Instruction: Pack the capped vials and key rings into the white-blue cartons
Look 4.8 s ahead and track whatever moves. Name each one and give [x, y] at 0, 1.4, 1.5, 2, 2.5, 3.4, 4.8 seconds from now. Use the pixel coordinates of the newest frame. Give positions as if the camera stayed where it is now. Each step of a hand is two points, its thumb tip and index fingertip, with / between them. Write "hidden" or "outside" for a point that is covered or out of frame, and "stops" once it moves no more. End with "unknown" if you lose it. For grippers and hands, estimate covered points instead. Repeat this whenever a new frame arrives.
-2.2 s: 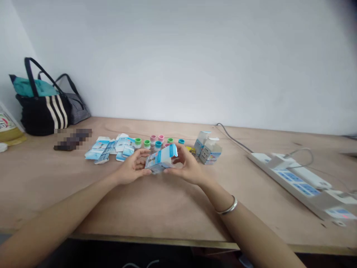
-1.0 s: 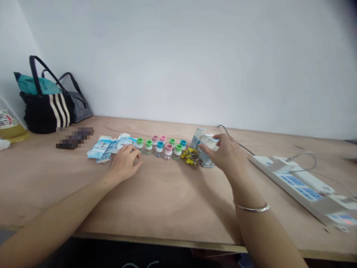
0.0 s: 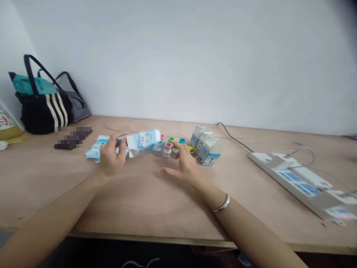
white-blue carton: [143, 141] [161, 172] [161, 172] [161, 173] [162, 165] [216, 159] [217, 160]
white-blue carton: hidden [123, 146] [123, 146] [123, 146] [123, 146] [123, 143] [141, 141]
left hand: [123, 140]/[125, 133] [152, 167]/[151, 163] [152, 167]/[150, 164] [153, 164]/[148, 164] [152, 175]/[151, 154] [131, 159]/[132, 147] [123, 138]/[126, 137]
right hand: [164, 167]/[170, 142] [159, 180]/[157, 163] [159, 180]/[157, 163] [158, 181]/[154, 161] [164, 172]/[165, 149] [213, 159]/[231, 157] [161, 170]/[165, 144]

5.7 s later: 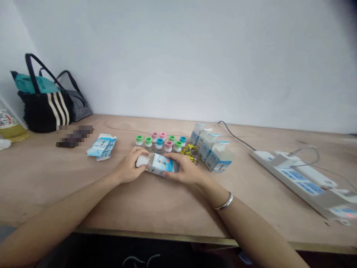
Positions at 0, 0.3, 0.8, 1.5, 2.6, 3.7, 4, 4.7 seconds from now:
white-blue carton: [160, 165] [161, 167] [160, 169] [130, 143] [128, 136] stops
white-blue carton: [102, 145] [102, 145] [102, 145] [102, 145] [104, 143] [154, 167] [157, 166] [158, 167]
left hand: [144, 164]/[149, 153] [147, 169]/[152, 161] [151, 167]/[151, 158] [128, 157]/[130, 143] [112, 142]/[102, 134] [147, 178]/[151, 152] [147, 177]/[147, 159] [143, 164]/[144, 158]
right hand: [164, 173]/[162, 157] [164, 175]/[159, 158] [163, 178]/[157, 160] [162, 170]/[161, 158] [159, 176]/[158, 165] [160, 179]/[156, 158] stops

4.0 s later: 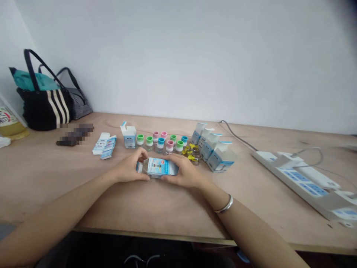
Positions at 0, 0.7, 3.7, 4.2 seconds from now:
white-blue carton: [159, 167] [159, 167] [127, 141] [127, 141]
white-blue carton: [107, 147] [107, 147] [105, 140] [160, 159]
left hand: [148, 177]/[148, 158] [144, 164]/[145, 157] [104, 137]/[104, 132] [147, 161]/[151, 155]
right hand: [162, 178]/[159, 159] [162, 177]/[159, 160] [160, 176]/[156, 163] [195, 142]/[181, 139]

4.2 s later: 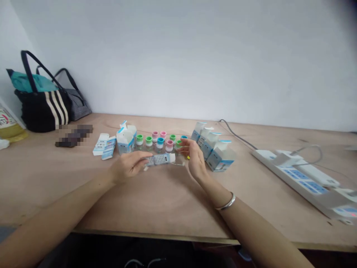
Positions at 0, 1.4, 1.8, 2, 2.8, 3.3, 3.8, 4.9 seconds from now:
white-blue carton: [159, 159] [160, 168] [161, 170] [160, 170] [121, 160] [121, 154] [122, 148] [122, 148]
white-blue carton: [109, 147] [109, 147] [109, 147] [109, 147] [109, 147] [109, 147] hidden [152, 173]
white-blue carton: [101, 144] [101, 144] [101, 144] [101, 144] [101, 144] [101, 144] hidden [154, 159]
left hand: [146, 161]/[151, 155] [144, 169]/[147, 162] [147, 164]/[148, 157] [150, 168]/[151, 161] [115, 171]/[122, 159] unknown
right hand: [194, 141]/[181, 139] [160, 177]/[157, 160] [159, 178]/[155, 160] [159, 178]/[155, 159] [160, 175]/[160, 157] [160, 178]/[158, 159] [160, 179]/[157, 160] [158, 178]/[159, 151]

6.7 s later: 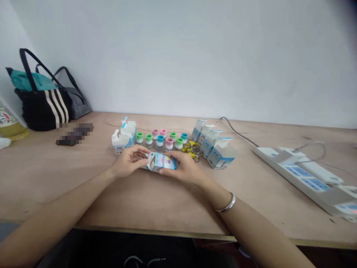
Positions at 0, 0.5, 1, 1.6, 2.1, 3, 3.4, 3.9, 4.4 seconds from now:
white-blue carton: [162, 162] [162, 163] [160, 169] [101, 135] [108, 141] stops
white-blue carton: [151, 156] [151, 156] [151, 156] [153, 162] [156, 158] [163, 165] stops
left hand: [148, 160]/[149, 152] [152, 163]/[153, 157] [154, 178]/[160, 159] [107, 143]/[105, 135] [100, 132]/[97, 123] [152, 169]/[155, 158] [150, 169]/[151, 163] [154, 161]/[154, 159] [155, 162]/[156, 158]
right hand: [161, 170]/[162, 158] [158, 174]/[161, 158] [157, 179]/[159, 156] [160, 173]/[159, 157] [163, 164]/[161, 155] [164, 175]/[161, 157] stops

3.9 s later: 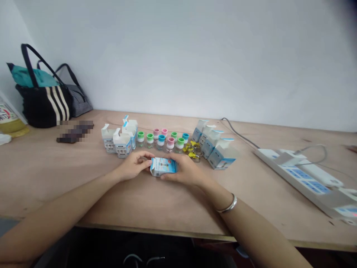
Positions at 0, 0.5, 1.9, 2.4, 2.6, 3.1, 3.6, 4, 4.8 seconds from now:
white-blue carton: [163, 166] [165, 167] [158, 158] [158, 160] stops
left hand: [154, 161]/[155, 158] [156, 161]/[157, 158] [154, 166]/[147, 152] [154, 170]/[150, 140] [154, 166]/[155, 146] [153, 164]/[153, 150] [153, 165]/[152, 155] stops
right hand: [163, 176]/[161, 159] [163, 176]/[158, 158] [159, 173]/[165, 164] [163, 172]/[170, 167] [168, 159]/[167, 148] [168, 156]/[166, 156] [167, 155]/[159, 147] [166, 149]/[162, 148] [168, 140]/[169, 140]

